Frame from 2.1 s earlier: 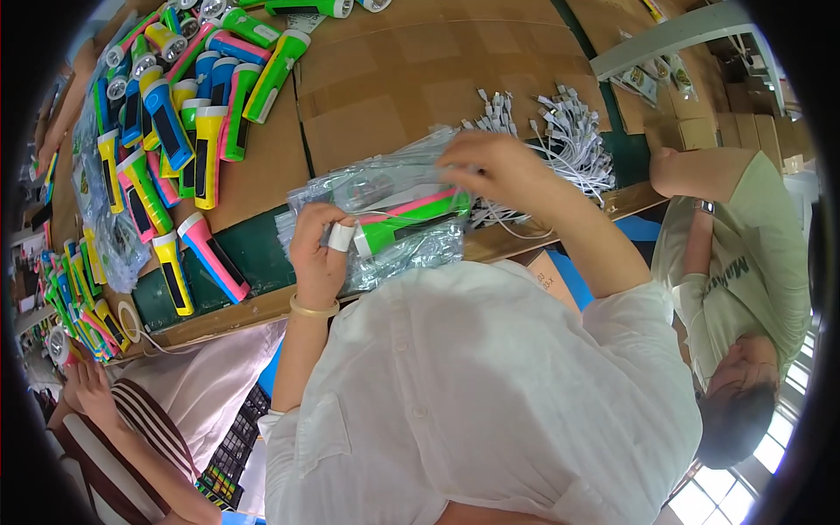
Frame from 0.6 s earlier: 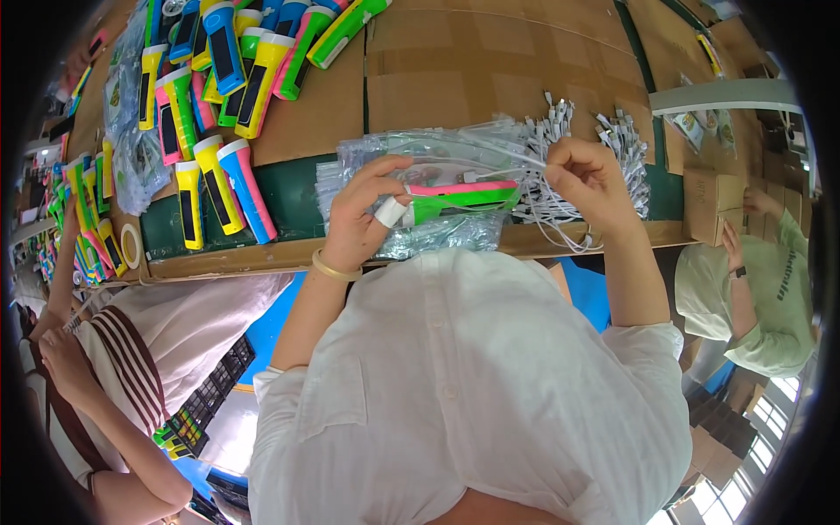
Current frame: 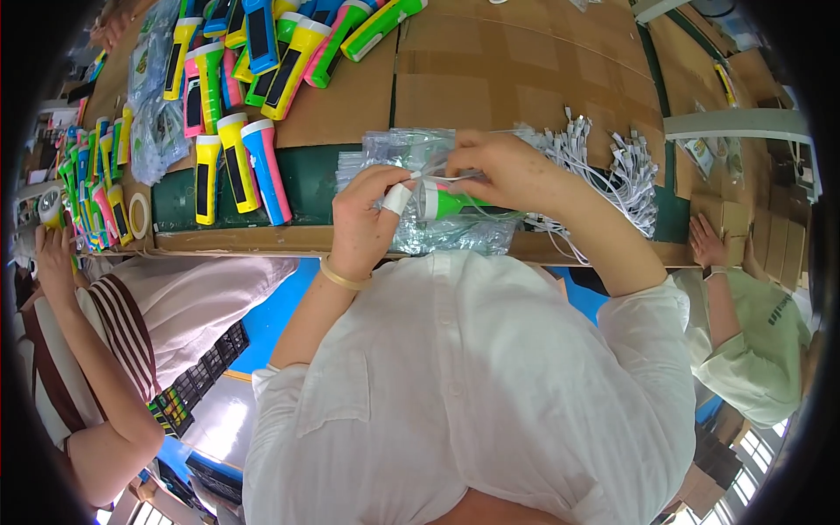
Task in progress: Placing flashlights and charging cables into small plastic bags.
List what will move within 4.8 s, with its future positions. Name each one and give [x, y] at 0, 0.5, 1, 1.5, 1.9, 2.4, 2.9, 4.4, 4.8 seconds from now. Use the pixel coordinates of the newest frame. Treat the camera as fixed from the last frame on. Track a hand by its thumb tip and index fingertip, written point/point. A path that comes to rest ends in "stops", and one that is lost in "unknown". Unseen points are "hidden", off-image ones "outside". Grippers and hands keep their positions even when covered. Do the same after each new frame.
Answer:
green and pink flashlight: [462, 199] [476, 196] [614, 56] hidden hidden hidden hidden hidden hidden
yellow and green flashlight: [383, 25] [383, 25] [383, 25] [383, 25] [383, 25] [383, 25] [383, 25] [499, 125] [468, 194]
clear plastic bag: [453, 192] [460, 183] [620, 51] hidden hidden hidden hidden hidden hidden
clear plastic bag: hidden hidden [475, 162] [467, 163] [466, 173] [440, 174] [437, 173] [482, 201] [480, 206]
white charging cable: [444, 177] [467, 172] hidden hidden hidden hidden hidden hidden hidden
left hand: [406, 188]/[405, 177] [393, 181]/[393, 175] [426, 150]/[427, 138] [442, 148]/[451, 140] [450, 155]/[458, 145] [415, 163]/[411, 153] [414, 163]/[409, 153] [443, 194]/[452, 185] [440, 219]/[440, 209]
right hand: [462, 186]/[462, 177] [499, 177]/[502, 171] [652, 78]/[648, 76] [491, 148]/[487, 132] [478, 152]/[483, 144] [447, 162]/[436, 152] [448, 162]/[435, 153] [501, 146]/[500, 97] [493, 207]/[485, 182]

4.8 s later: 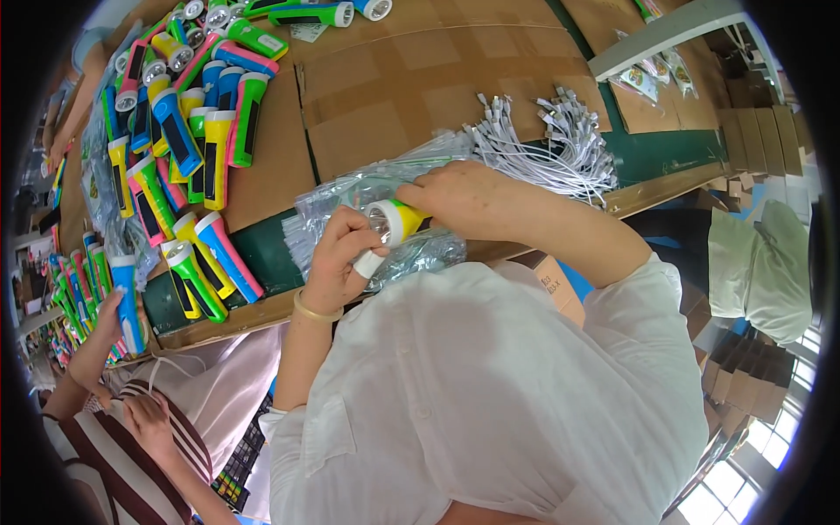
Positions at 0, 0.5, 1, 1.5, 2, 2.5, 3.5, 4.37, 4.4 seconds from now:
yellow and green flashlight: [407, 219] [420, 219] [412, 223] [404, 229] [403, 232] [384, 238] [425, 177] outside outside
clear plastic bag: [417, 228] [420, 211] [405, 217] [395, 221] [396, 223] [376, 230] [411, 171] outside outside
white charging cable: hidden hidden [575, 45] [435, 182] [424, 211] [389, 214] [427, 162] hidden hidden
left hand: [385, 253]/[379, 245] [366, 236]/[360, 229] [372, 237]/[365, 229] [374, 236]/[366, 229] [375, 238]/[367, 230] [352, 241]/[345, 234] [338, 206]/[336, 198] [378, 188]/[381, 179] [370, 191]/[372, 181]
right hand: [435, 223]/[418, 202] [519, 146]/[520, 139] [598, 88]/[592, 88] [488, 178]/[496, 176] [474, 188]/[483, 186] [425, 218]/[425, 209] [487, 126]/[484, 130] [408, 176]/[406, 168] [410, 176]/[407, 168]

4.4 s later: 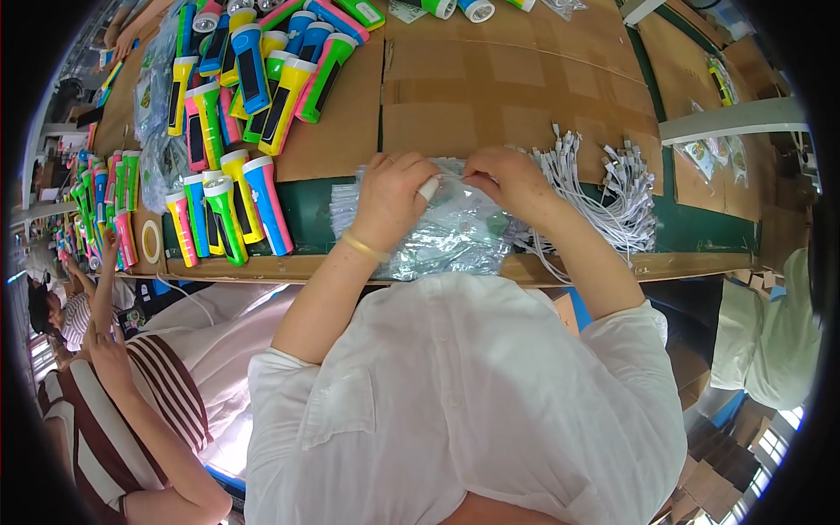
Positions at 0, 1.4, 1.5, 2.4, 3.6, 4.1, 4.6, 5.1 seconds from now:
green and pink flashlight: [324, 77] [324, 86] [335, 85] [487, 210] [462, 235] [457, 233] [452, 237] [426, 245]
clear plastic bag: [450, 194] [459, 221] [462, 218] [454, 245] [463, 225] [456, 223] [451, 225] [424, 234]
white charging cable: hidden hidden hidden hidden [558, 181] [644, 129] [479, 214] [416, 217]
left hand: [428, 185]/[433, 177] [445, 260]/[457, 254] [443, 252]/[453, 247] [435, 241]/[439, 235] [407, 231]/[398, 222] [409, 241]/[406, 232] [412, 244]/[410, 233] [391, 230]/[386, 220]
right hand: [469, 182]/[468, 174] [358, 60]/[332, 53] [370, 60]/[348, 53] [495, 226]/[486, 171] [547, 197]/[546, 180] [669, 181]/[661, 188] [526, 228]/[543, 232] [426, 239]/[426, 215]

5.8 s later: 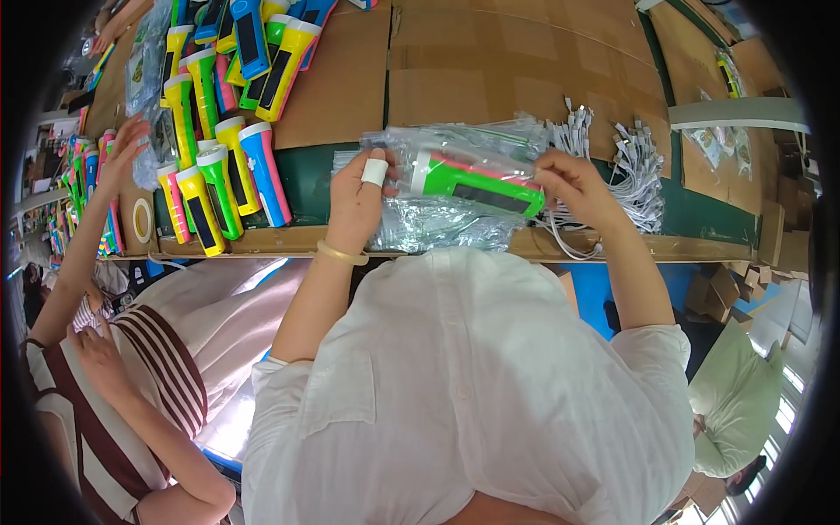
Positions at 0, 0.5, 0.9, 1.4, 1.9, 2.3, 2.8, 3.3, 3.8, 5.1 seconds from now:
green and pink flashlight: [478, 186] [707, 64] hidden hidden hidden hidden hidden hidden hidden hidden
yellow and pink flashlight: [286, 70] [286, 70] [286, 70] [286, 70] [286, 70] [286, 70] [286, 70] [291, 66] [520, 99] [491, 193]
clear plastic bag: [459, 173] [707, 64] hidden hidden hidden hidden hidden hidden hidden hidden
clear plastic bag: hidden [492, 150] [479, 161] [466, 159] [437, 168] [451, 170] [457, 192] [465, 218] [467, 213] [482, 185]
left hand: [382, 154]/[396, 158] [460, 142]/[469, 133] [467, 148]/[479, 139] [432, 143]/[443, 133] [413, 155]/[412, 141] [415, 170]/[434, 158] [386, 193]/[396, 183] [427, 234]/[445, 235] [433, 206]/[441, 201] [432, 189]/[435, 179]
right hand: [542, 172]/[541, 172] [642, 50]/[642, 46] [495, 159]/[498, 148] [498, 160]/[498, 151] [454, 158]/[443, 148] [475, 170]/[473, 160] [530, 174]/[530, 164] [285, 63]/[295, 76] [522, 122]/[512, 89] [651, 196]/[644, 207]

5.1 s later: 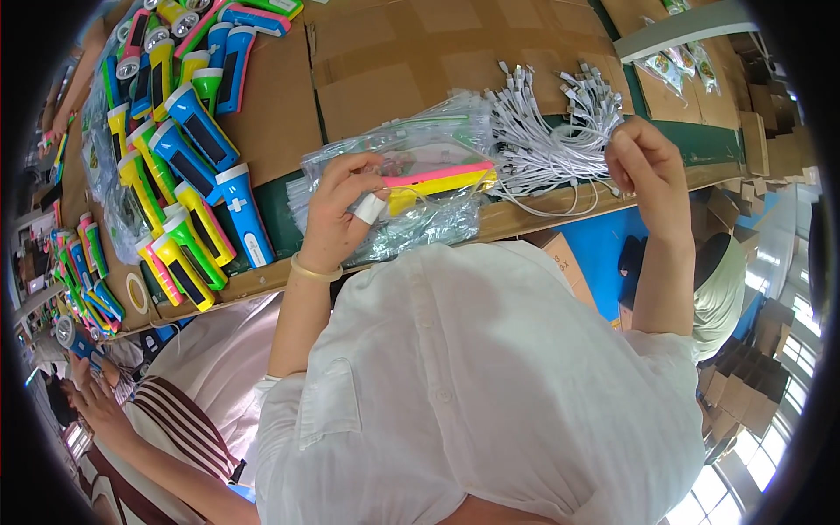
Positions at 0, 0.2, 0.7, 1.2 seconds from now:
yellow and pink flashlight: [436, 184] [436, 186] [424, 191] [401, 200]
clear plastic bag: [430, 176] [432, 176] [415, 180] [400, 195]
white charging cable: [584, 131] [541, 106] [426, 162] hidden
left hand: [383, 194]/[382, 184] [386, 194]/[383, 182] [362, 195]/[351, 186] [356, 191]/[354, 182]
right hand: [608, 140]/[604, 153] [611, 117]/[609, 141] [455, 161]/[469, 163] [386, 188]/[391, 173]

